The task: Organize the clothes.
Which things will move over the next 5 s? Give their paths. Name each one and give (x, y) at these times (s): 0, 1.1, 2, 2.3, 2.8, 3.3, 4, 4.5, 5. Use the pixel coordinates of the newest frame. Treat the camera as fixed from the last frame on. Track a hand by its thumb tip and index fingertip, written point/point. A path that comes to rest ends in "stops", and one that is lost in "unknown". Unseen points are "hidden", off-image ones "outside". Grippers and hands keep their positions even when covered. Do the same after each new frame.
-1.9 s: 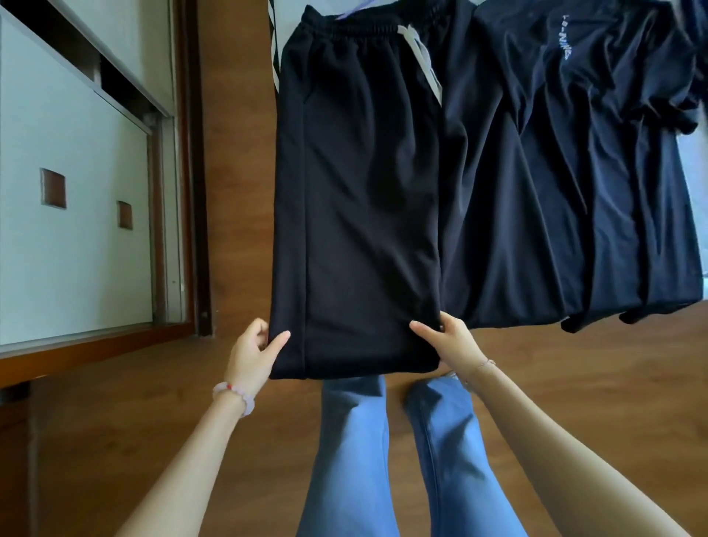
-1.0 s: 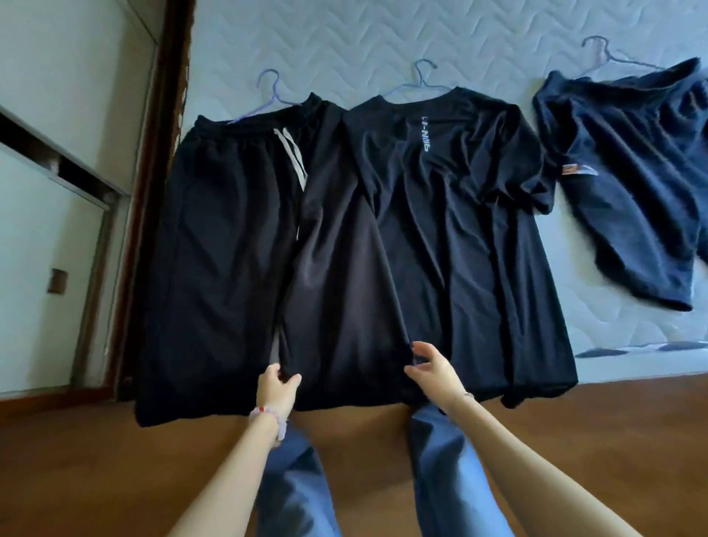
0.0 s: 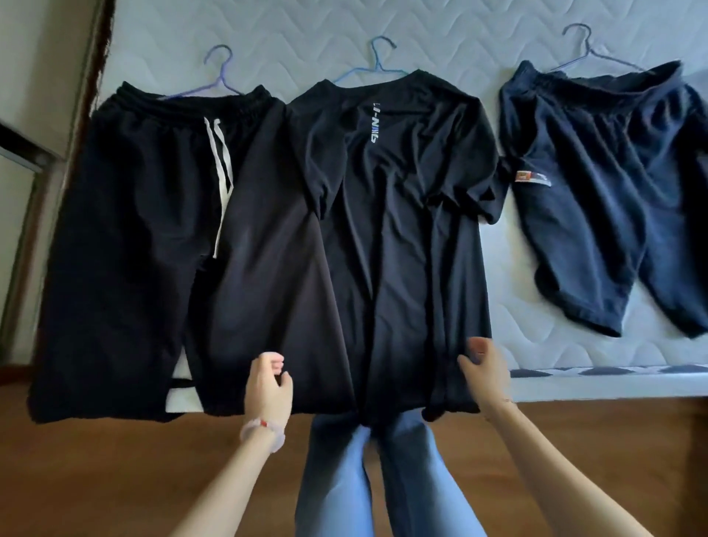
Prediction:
black Li-Ning T-shirt on blue hanger: (398, 244) (425, 251) (418, 247) (420, 250) (433, 251) (456, 268) (415, 259) (423, 266) (419, 251)
left hand: (281, 376)/(283, 362) (341, 346)/(310, 342) (321, 304)/(301, 300) (337, 316)/(318, 317) (384, 340)/(391, 335) (418, 423)/(392, 406) (323, 420)/(328, 409) (408, 208)/(415, 203) (453, 126)/(467, 105)
right hand: (462, 361)/(467, 347) (584, 341)/(581, 343) (564, 352)/(563, 346) (577, 339)/(569, 360) (584, 347)/(583, 355) (628, 413)/(622, 407) (592, 394)/(579, 389) (535, 217)/(537, 207) (537, 204)/(544, 202)

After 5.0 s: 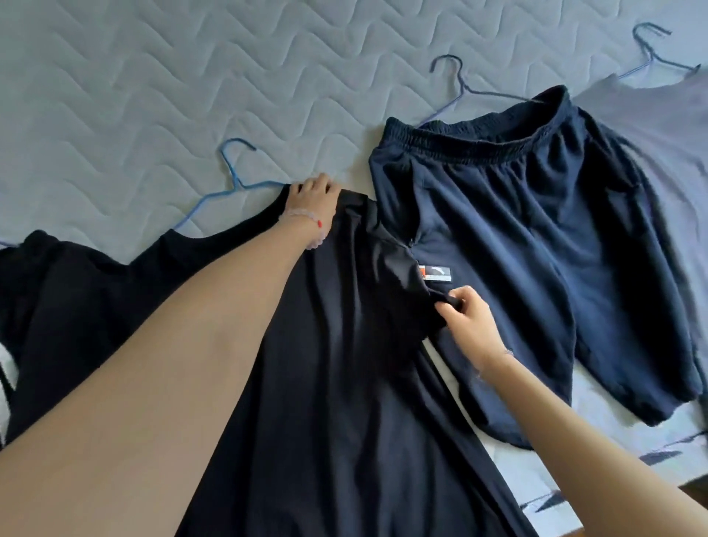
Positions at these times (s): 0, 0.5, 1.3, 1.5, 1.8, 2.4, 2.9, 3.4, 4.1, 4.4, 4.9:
black Li-Ning T-shirt on blue hanger: (310, 393) (324, 370) (294, 406) stops
navy printed shorts on purple hanger: (537, 260) (537, 260) (537, 260) (537, 260) (542, 262) (554, 248) (557, 251) (536, 264) (567, 273) (567, 269) (586, 267)
left hand: (323, 213)/(334, 183) (294, 168)/(299, 163) (454, 411)/(460, 392) (511, 438)/(503, 425) (512, 427)/(502, 414) (528, 343)/(531, 333) (493, 393)/(483, 391) (416, 444)/(401, 447) (636, 398)/(617, 402) (615, 374)/(572, 375) (604, 377)/(588, 388)
right hand: (439, 304)/(444, 306) (482, 241)/(477, 224) (638, 394)/(624, 373) (605, 393)/(594, 383) (556, 390)/(541, 380) (629, 339)/(610, 341) (616, 340)/(600, 338) (556, 427)/(553, 426) outside/(689, 354) outside/(680, 336) (676, 342)/(667, 310)

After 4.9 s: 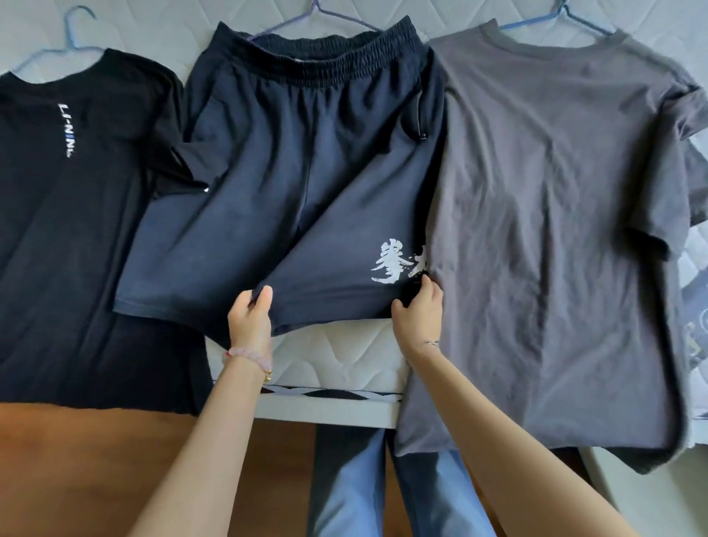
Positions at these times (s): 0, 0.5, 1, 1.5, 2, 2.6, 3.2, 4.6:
navy printed shorts on purple hanger: (304, 188) (298, 181) (305, 195) (291, 198) (319, 172) stops
gray T-shirt on blue hanger: (553, 238) (553, 238) (553, 238) (553, 238) (571, 253) (581, 249) (565, 234) (592, 237)
left hand: (271, 285)/(269, 296) (232, 264)/(236, 275) (325, 341)/(327, 326) (376, 381)/(369, 380) (434, 378)/(410, 379) (533, 294)/(527, 278) (660, 109)/(676, 82) (548, 461)/(577, 461)
right hand: (403, 299)/(426, 275) (380, 270)/(393, 270) (486, 292)/(488, 301) (610, 361)/(616, 348) (698, 325)/(684, 329) outside outside outside

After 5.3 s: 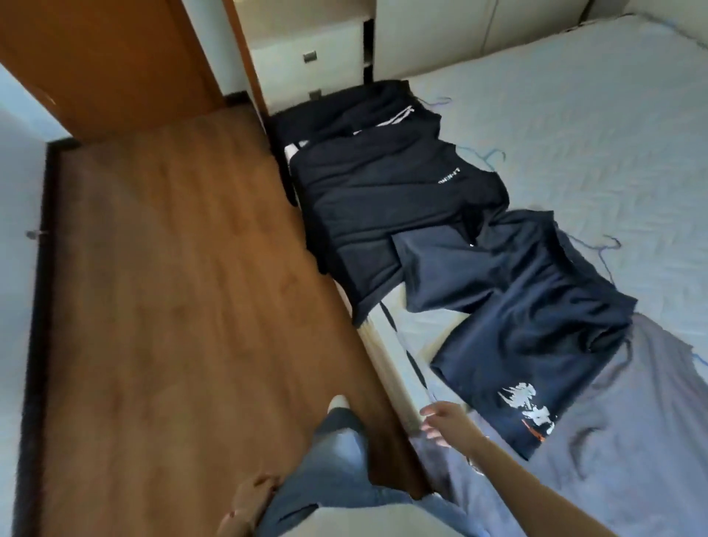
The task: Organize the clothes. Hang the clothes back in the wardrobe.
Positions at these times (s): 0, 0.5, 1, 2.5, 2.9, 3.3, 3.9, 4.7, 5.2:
black drawstring pants on purple hanger: (348, 116) (348, 116) (348, 116) (348, 116) (354, 171) (356, 160) (327, 72) (292, 120) (311, 157)

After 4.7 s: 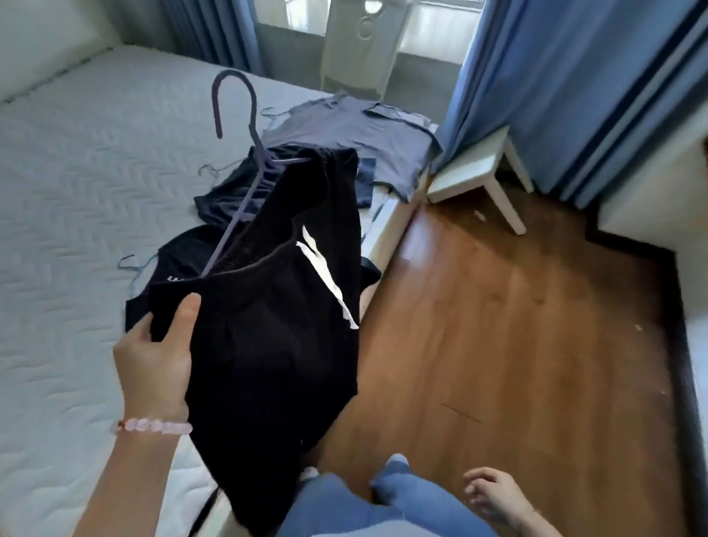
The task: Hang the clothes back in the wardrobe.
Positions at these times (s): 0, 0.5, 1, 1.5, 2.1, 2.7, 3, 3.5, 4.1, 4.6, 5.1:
black drawstring pants on purple hanger: (271, 343) (348, 232) (381, 162) (393, 122) (352, 74) (297, 166) (287, 174) (288, 184) hidden hidden (366, 41)
navy printed shorts on purple hanger: (238, 194) (238, 194) (238, 194) (238, 194) (238, 194) (238, 194) (292, 162) (292, 166) hidden hidden (310, 13)
left hand: (190, 293)/(183, 336) (307, 175)/(295, 201) (352, 114)/(349, 127) (360, 107)/(370, 118) (306, 64)/(312, 75) (247, 176)/(251, 177) (245, 195)/(246, 186) (246, 204)/(251, 204) unknown
right hand: (482, 498)/(466, 495) (503, 380)/(490, 375) (511, 275)/(500, 272) (481, 177)/(473, 179) (386, 129)/(382, 126) (293, 144)/(288, 148) (265, 146)/(257, 142) (266, 155)/(265, 151) unknown

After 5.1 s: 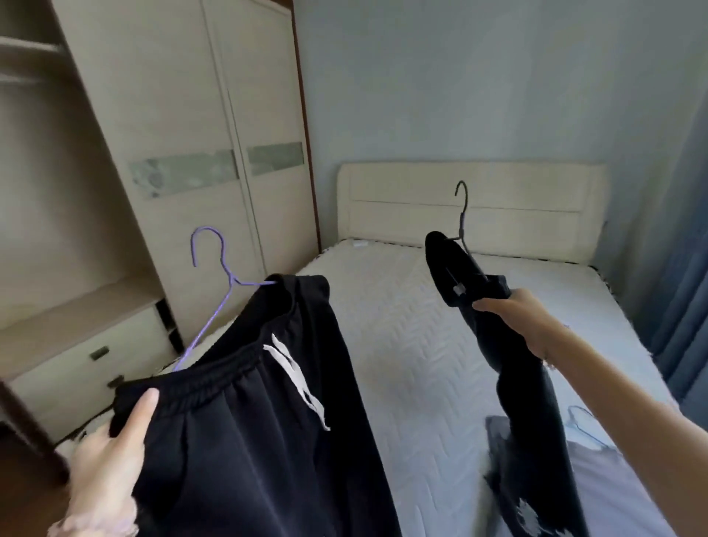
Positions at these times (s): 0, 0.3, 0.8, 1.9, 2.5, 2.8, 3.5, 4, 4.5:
black drawstring pants on purple hanger: (265, 448) outside hidden outside outside outside outside outside outside
navy printed shorts on purple hanger: (514, 382) (405, 452) outside (6, 458) (94, 359) (97, 305) (21, 198) outside outside
left hand: (153, 384)/(160, 415) outside unknown
right hand: (474, 309)/(479, 314) (353, 443)/(355, 452) outside outside outside outside outside outside outside

